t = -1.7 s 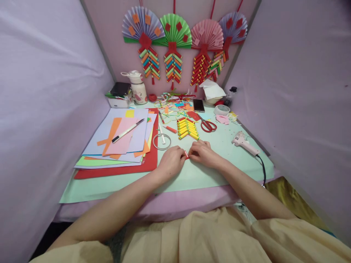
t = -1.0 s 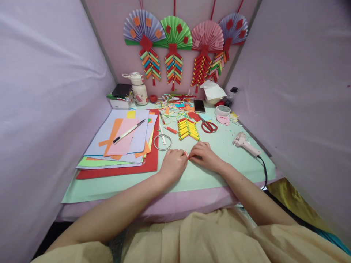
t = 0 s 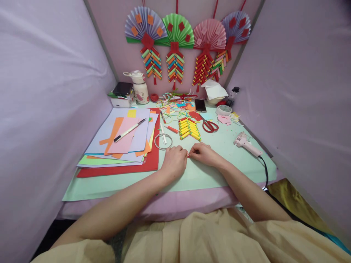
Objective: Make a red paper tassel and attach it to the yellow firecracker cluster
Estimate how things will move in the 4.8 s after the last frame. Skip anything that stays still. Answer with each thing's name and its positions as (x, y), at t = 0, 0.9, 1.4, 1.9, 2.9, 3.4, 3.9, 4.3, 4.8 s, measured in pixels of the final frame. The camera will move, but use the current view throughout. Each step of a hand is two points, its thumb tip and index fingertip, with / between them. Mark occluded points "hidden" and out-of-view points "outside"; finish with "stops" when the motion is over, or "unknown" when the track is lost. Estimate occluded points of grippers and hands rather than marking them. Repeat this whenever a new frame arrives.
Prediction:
red paper tassel: (188, 154) (188, 154) (188, 154) (188, 153) (187, 154) (188, 154) (181, 142) stops
left hand: (186, 154)/(186, 158) (186, 155)/(186, 158) (186, 154)/(186, 157) (185, 153)/(185, 155) (182, 157)/(183, 158) (183, 157)/(182, 158) (179, 139)/(180, 141) (177, 136)/(179, 138) (179, 138)/(180, 142)
right hand: (190, 154)/(191, 157) (191, 155)/(191, 156) (189, 154)/(191, 156) (189, 152)/(191, 155) (190, 149)/(187, 152) (191, 146)/(188, 148) (192, 134)/(192, 135) (182, 134)/(182, 136) (184, 136)/(184, 139)

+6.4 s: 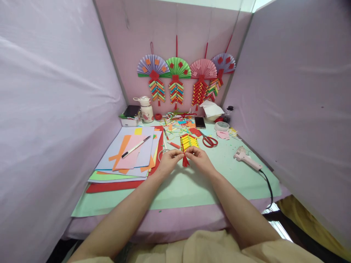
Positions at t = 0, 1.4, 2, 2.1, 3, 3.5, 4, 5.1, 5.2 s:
left hand: (185, 154)/(184, 156) (187, 158)/(187, 158) (186, 159)/(188, 161) (185, 159)/(187, 160) (186, 157)/(187, 158) (186, 158)/(188, 159) (186, 158)/(189, 157) (189, 158)/(190, 160) (189, 158)/(190, 161)

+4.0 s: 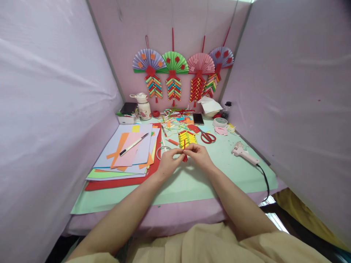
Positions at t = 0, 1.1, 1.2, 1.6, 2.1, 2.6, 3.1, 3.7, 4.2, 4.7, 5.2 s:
right hand: (184, 151)/(186, 153) (186, 149)/(180, 148) (186, 150)/(182, 150) (185, 149)/(184, 151) (186, 150)/(184, 148) (184, 148)/(183, 149) (183, 151)/(183, 152) (183, 152)/(184, 153) (183, 153)/(184, 155) (182, 152)/(183, 154) (181, 151)/(182, 153)

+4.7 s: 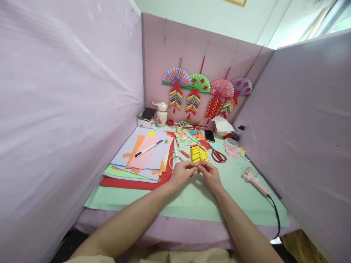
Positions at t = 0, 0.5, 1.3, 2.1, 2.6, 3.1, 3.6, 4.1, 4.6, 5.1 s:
red paper tassel: (196, 169) (195, 168) (194, 171) (195, 174) (194, 173) (194, 179) (195, 187) (195, 186) (194, 181) (191, 165)
pale yellow paper strip: hidden hidden hidden hidden hidden hidden hidden hidden (195, 124) (202, 158)
left hand: (197, 168)/(198, 170) (197, 167)/(197, 168) (199, 167)/(198, 172) (201, 171)/(197, 170) (198, 169)/(196, 169) (196, 175)/(195, 172) (198, 183)/(199, 183) (198, 183)/(198, 183) (197, 177)/(196, 174) (195, 161)/(195, 160)
right hand: (198, 166)/(198, 168) (198, 165)/(197, 167) (200, 165)/(198, 167) (199, 166)/(198, 168) (199, 165)/(199, 167) (198, 139)/(198, 141) (185, 138)/(186, 135) (186, 135)/(187, 132) (201, 119)/(199, 119) (209, 158)/(207, 156)

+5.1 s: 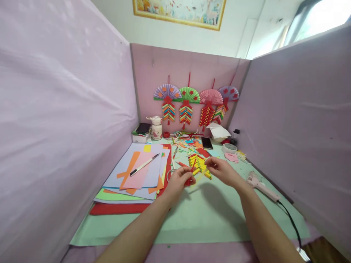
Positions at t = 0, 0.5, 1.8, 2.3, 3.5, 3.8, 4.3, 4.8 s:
pale yellow paper strip: (201, 169) (203, 177) (207, 187) (207, 187) (209, 190) (214, 190) (207, 190) (207, 190)
pink hot glue gun: (261, 187) (261, 187) (261, 187) (261, 187) (261, 187) (261, 187) (258, 179) (241, 180)
right hand: (208, 167)/(205, 166) (205, 172)/(198, 171) (198, 176)/(198, 177) (197, 176)/(197, 178) (197, 176)/(197, 179) (201, 175)/(201, 178) (253, 179)/(254, 177) unknown

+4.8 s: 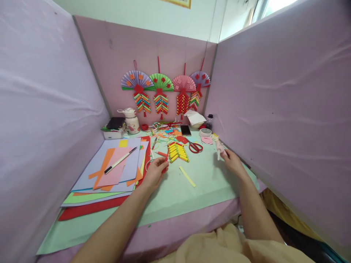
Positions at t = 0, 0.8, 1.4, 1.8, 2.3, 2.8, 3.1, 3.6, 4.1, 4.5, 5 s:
pink hot glue gun: (211, 159) (182, 166) stops

